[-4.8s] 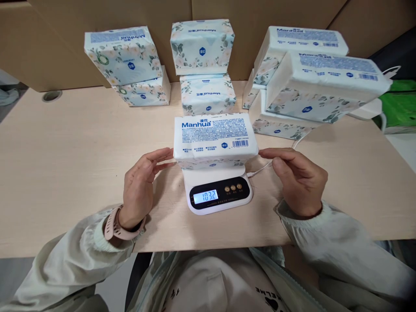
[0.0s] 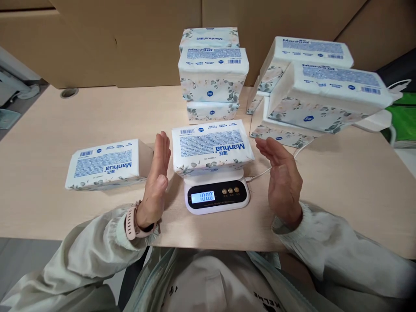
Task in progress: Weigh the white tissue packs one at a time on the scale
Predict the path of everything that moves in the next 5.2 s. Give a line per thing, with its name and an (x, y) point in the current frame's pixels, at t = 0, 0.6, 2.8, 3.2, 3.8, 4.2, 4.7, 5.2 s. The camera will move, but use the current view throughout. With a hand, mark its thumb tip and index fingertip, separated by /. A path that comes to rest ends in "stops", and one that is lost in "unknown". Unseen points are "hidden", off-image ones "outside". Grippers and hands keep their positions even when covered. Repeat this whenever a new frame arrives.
white floral tissue pack: (108, 165) (108, 165) (97, 171) (202, 145) (210, 145) stops
right hand: (274, 166)/(268, 140) (274, 166)/(265, 142) (100, 161)/(120, 139) (250, 141)/(222, 117) (282, 162)/(274, 138) (289, 160)/(270, 141) (289, 161)/(270, 144) (292, 161)/(268, 145)

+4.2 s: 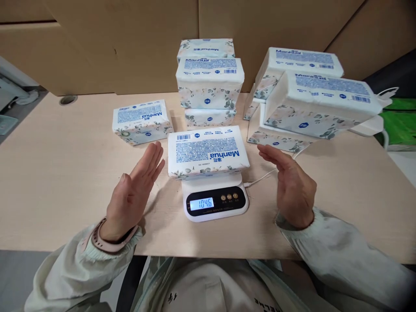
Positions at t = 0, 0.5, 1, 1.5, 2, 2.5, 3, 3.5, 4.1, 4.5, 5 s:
white floral tissue pack: (210, 83) (210, 83) (210, 83) (210, 83) (210, 83) (210, 83) (210, 83) (209, 85) (210, 151) stops
white floral tissue pack: (208, 153) (208, 153) (208, 153) (208, 153) (144, 151) (141, 152) (152, 118) (145, 118) stops
left hand: (124, 168)/(158, 146) (127, 170)/(162, 149) (128, 172)/(163, 150) (127, 172)/(162, 151) (114, 185)/(124, 150) (148, 179)/(133, 134) (160, 140)/(155, 103) (166, 52)/(206, 64) (162, 195)/(166, 148) (154, 197)/(164, 151) unknown
right hand: (286, 166)/(267, 148) (286, 168)/(266, 151) (288, 168)/(265, 152) (287, 168)/(265, 152) (180, 181)/(171, 142) (167, 164)/(168, 156) (183, 149)/(174, 137) (248, 76)/(234, 57) (252, 177)/(259, 139) (264, 173)/(263, 143) (266, 173)/(260, 145)

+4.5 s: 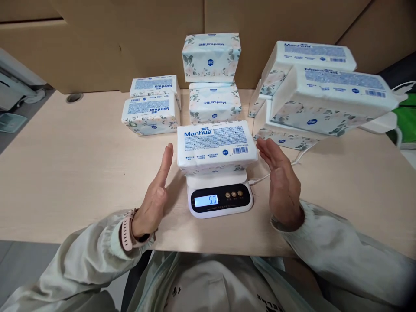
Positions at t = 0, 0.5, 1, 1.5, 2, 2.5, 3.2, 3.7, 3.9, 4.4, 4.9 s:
white floral tissue pack: (216, 147) (216, 147) (216, 147) (216, 147) (214, 147) (127, 50) (140, 69) stops
white floral tissue pack: (215, 103) (215, 103) (215, 103) (215, 103) (215, 103) (215, 103) (215, 103) (215, 105) (219, 137) (217, 147) (217, 147)
right hand: (271, 170)/(270, 140) (273, 171)/(267, 142) (273, 173)/(268, 145) (270, 172)/(264, 146) (251, 179)/(249, 144) (162, 67)/(160, 39) (220, 88)/(222, 72) (252, 118)/(246, 94) (256, 160)/(255, 123) (276, 174)/(283, 143) (278, 173)/(271, 145)

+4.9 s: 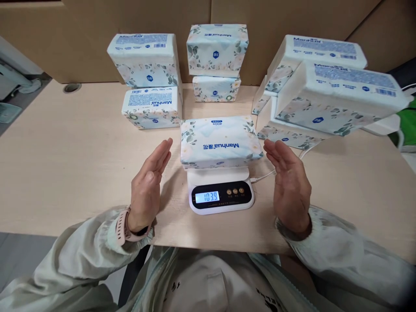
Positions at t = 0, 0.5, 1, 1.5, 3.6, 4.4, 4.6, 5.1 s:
white floral tissue pack: (220, 142) (220, 142) (220, 142) (221, 141) (136, 80) stops
white floral tissue pack: (217, 50) (217, 50) (217, 50) (217, 50) (231, 135) (221, 142) stops
left hand: (149, 170)/(166, 143) (155, 166)/(171, 147) (156, 168)/(173, 146) (198, 189)/(196, 144) (182, 194)/(183, 141) (149, 161)/(167, 138) (149, 160)/(168, 139) (152, 160)/(171, 141)
right hand: (282, 170)/(276, 142) (279, 169)/(271, 145) (278, 168)/(268, 145) (245, 169)/(242, 138) (262, 168)/(254, 137) (279, 167)/(275, 140) (280, 168)/(274, 143) (281, 168)/(271, 144)

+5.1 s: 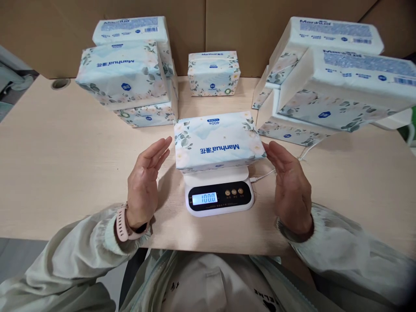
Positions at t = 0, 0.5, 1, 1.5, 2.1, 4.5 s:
white floral tissue pack: (214, 74) (214, 74) (214, 74) (214, 74) (214, 74) outside
left hand: (142, 163)/(163, 142) (159, 172)/(168, 146) stops
right hand: (283, 169)/(273, 143) (279, 169)/(268, 144) (279, 169)/(266, 146) (277, 168)/(264, 146) (278, 169)/(264, 146) outside

